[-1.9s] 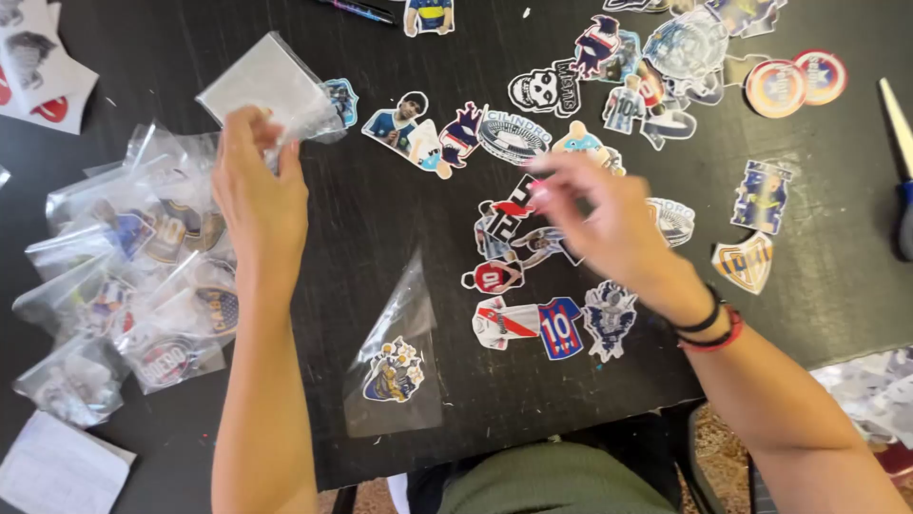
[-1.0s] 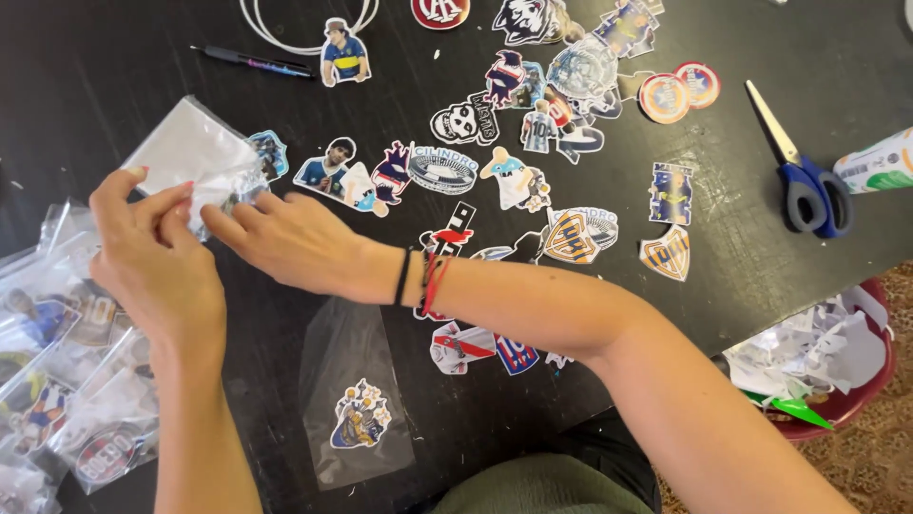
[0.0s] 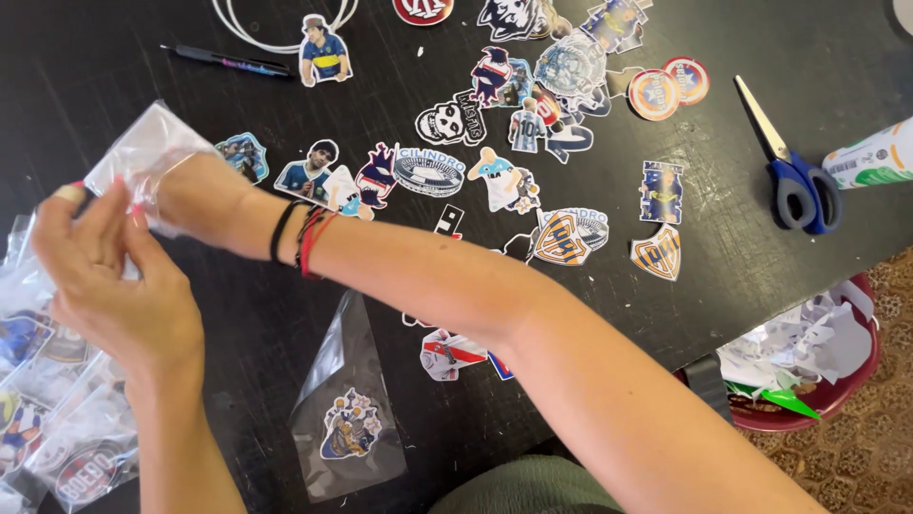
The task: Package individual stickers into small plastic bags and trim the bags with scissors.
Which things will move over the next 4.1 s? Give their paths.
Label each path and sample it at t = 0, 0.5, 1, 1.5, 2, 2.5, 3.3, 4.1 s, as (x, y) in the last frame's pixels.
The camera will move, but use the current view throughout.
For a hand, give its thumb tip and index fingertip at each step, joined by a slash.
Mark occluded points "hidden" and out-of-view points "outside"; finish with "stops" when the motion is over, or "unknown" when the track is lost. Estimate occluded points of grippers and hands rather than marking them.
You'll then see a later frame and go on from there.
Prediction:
pack of clear plastic bags: (150, 160) (143, 158) (146, 153) (142, 158) (131, 163) (145, 163) (140, 160) (150, 165)
left hand: (124, 218)/(79, 195) (164, 240)/(99, 205) (159, 231)/(109, 204) (159, 221)/(107, 199) (159, 228)/(112, 203) (156, 229)/(115, 203) (164, 227)/(119, 201) (166, 229)/(123, 205)
right hand: (144, 198)/(147, 196) (173, 188)/(134, 160) (186, 186)/(162, 170) (122, 207)/(104, 173) (128, 182)/(122, 195) (180, 200)/(167, 188) (174, 176)/(203, 182) (188, 184)/(183, 189)

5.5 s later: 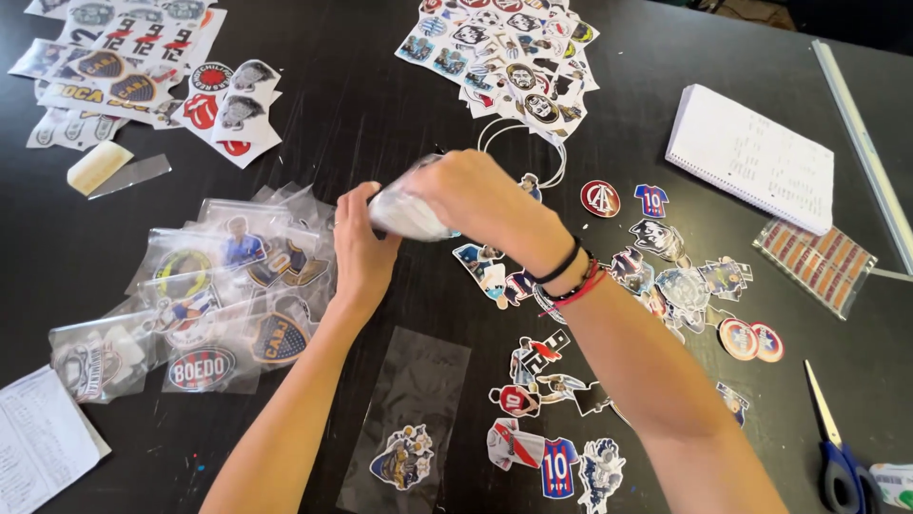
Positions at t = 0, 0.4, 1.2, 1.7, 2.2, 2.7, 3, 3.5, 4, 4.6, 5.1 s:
pack of clear plastic bags: (408, 208) (412, 197) (376, 215) stops
clear plastic bag: hidden hidden (548, 265) (444, 318) (439, 314) (470, 322) (520, 340) (531, 330) (532, 337) (526, 340) (523, 339)
left hand: (398, 230)/(375, 190) (419, 225)/(389, 185) (360, 280)/(404, 244) (442, 330)/(439, 299) (393, 308)/(381, 271) (479, 318)/(468, 272) (497, 364)/(488, 305) (455, 317)/(448, 303) (450, 316)/(445, 300) (455, 318)/(425, 313) (441, 310)/(425, 299)
right hand: (421, 195)/(410, 202) (419, 198)/(417, 211) (601, 233)/(598, 218) (500, 279)/(502, 260) (497, 300)/(505, 283) (504, 325)/(501, 301) (546, 323)/(548, 316) (587, 334)/(597, 316) (590, 327)/(591, 311) (584, 334)/(596, 327) (591, 330)/(604, 306)

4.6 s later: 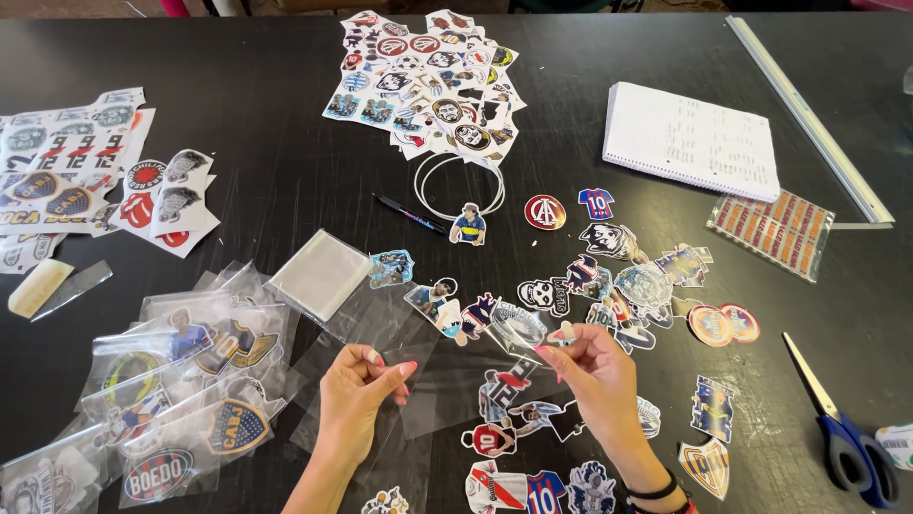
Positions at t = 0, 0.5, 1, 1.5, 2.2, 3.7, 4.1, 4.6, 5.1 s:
clear plastic bag: (485, 371) (483, 370) (486, 386) (497, 384) (510, 404) (453, 446) (452, 438) (444, 444) (439, 444)
clear plastic bag: hidden hidden hidden (390, 354) (396, 395) hidden hidden hidden hidden
left hand: (410, 364)/(379, 365) (395, 358)/(378, 349) (405, 359)/(380, 364) (381, 352)/(354, 345) (395, 360)/(378, 340) (444, 392)/(434, 375) stops
right hand: (543, 352)/(555, 342) (549, 346)/(559, 318) (557, 342)/(564, 342) (540, 356)/(555, 320) (577, 336)/(562, 326) (448, 396)/(455, 361) (457, 389)/(452, 363) (453, 390)/(451, 356) (452, 389)/(458, 366)

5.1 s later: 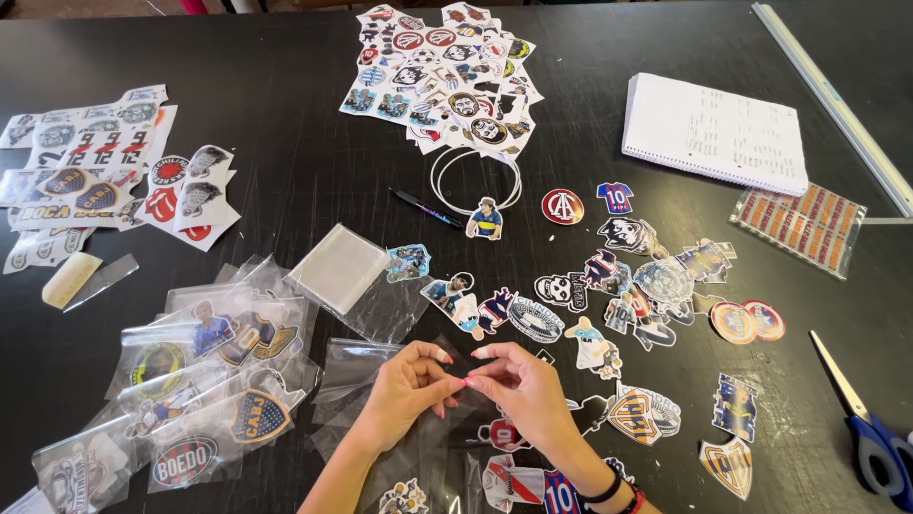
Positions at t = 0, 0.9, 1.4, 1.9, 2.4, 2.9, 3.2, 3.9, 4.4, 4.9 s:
clear plastic bag: (456, 435) (473, 434) (449, 426) (455, 424) (470, 426) (453, 433) (469, 461) (453, 467) (457, 473) (469, 477)
bunch of round blue-gray stickers: (663, 283) (663, 283) (663, 283) (663, 283) (663, 283) (663, 283) (663, 283) (664, 276) (710, 269) (515, 352)
left hand: (461, 382)/(449, 361) (459, 384)/(452, 356) (459, 382)/(435, 372) (459, 385)/(445, 364) (456, 387)/(451, 362) (440, 377)/(436, 357) (441, 393)/(441, 358) (450, 384)/(452, 363) (453, 388)/(457, 370) (476, 394)/(486, 383)
right hand: (469, 381)/(475, 358) (466, 378)/(471, 364) (468, 385)/(462, 367) (471, 387)/(464, 368) (463, 389)/(463, 369) (475, 378)/(473, 349) (684, 320)/(700, 294) (643, 293)/(689, 243) (715, 272)/(728, 251) (508, 364)/(516, 326)

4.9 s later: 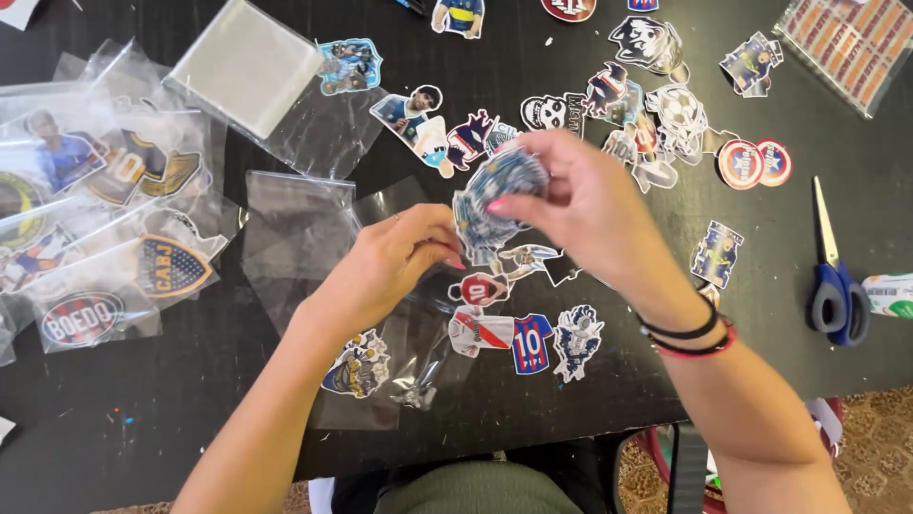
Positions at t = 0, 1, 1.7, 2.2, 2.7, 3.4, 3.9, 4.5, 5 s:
clear plastic bag: (435, 336) (478, 294) (482, 312) (484, 308) (483, 305) (474, 318) (452, 312) (470, 270) (468, 288)
bunch of round blue-gray stickers: (499, 197) (533, 242) (521, 259) (505, 241) (497, 282) (477, 317) (464, 269) (450, 268) (447, 296)
left hand: (446, 246)/(458, 233) (486, 283)/(503, 258) (492, 274)/(474, 237) (471, 248)/(445, 227) (484, 271)/(461, 240) (478, 266)/(449, 203) (456, 264)/(427, 213) (453, 282)/(430, 217) (455, 275)/(425, 215)
right hand: (490, 211)/(501, 163) (513, 251)/(501, 168) (508, 278)/(497, 175) (522, 257)/(532, 166) (516, 275)/(490, 193) (485, 297)/(470, 190) (492, 261)/(504, 118) (521, 225)/(527, 103) (478, 280)/(481, 160)

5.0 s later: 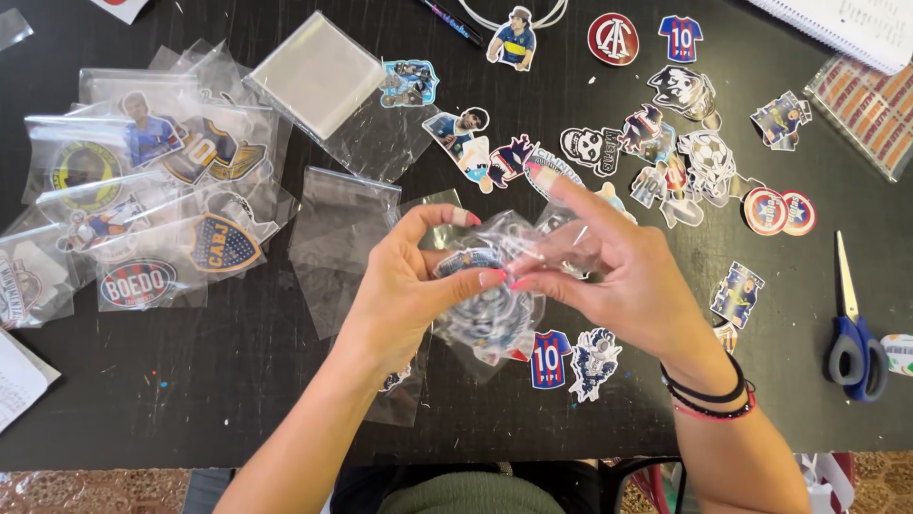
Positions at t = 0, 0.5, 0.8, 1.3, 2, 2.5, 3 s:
clear plastic bag: (506, 293) (560, 258) (567, 250) (522, 316) (339, 416) (389, 386) (407, 342)
clear plastic bag: (432, 206) (432, 206) (432, 206) (432, 206) (432, 206) (431, 268) (514, 225)
bunch of round blue-gray stickers: (488, 297) (511, 286) (498, 288) (489, 328) (332, 432) (398, 394) (403, 386)
left hand: (496, 279)/(471, 222) (472, 288)/(466, 241) (461, 308)/(442, 252) (462, 371)/(462, 278) (337, 365)/(327, 332) (342, 372)/(357, 298) (402, 295)/(367, 341)
right hand: (517, 285)/(532, 177) (628, 230)/(640, 125) (665, 206)/(699, 98) (573, 285)/(593, 181) (454, 317)/(449, 229) (492, 224)/(467, 208) (582, 200)/(599, 183)

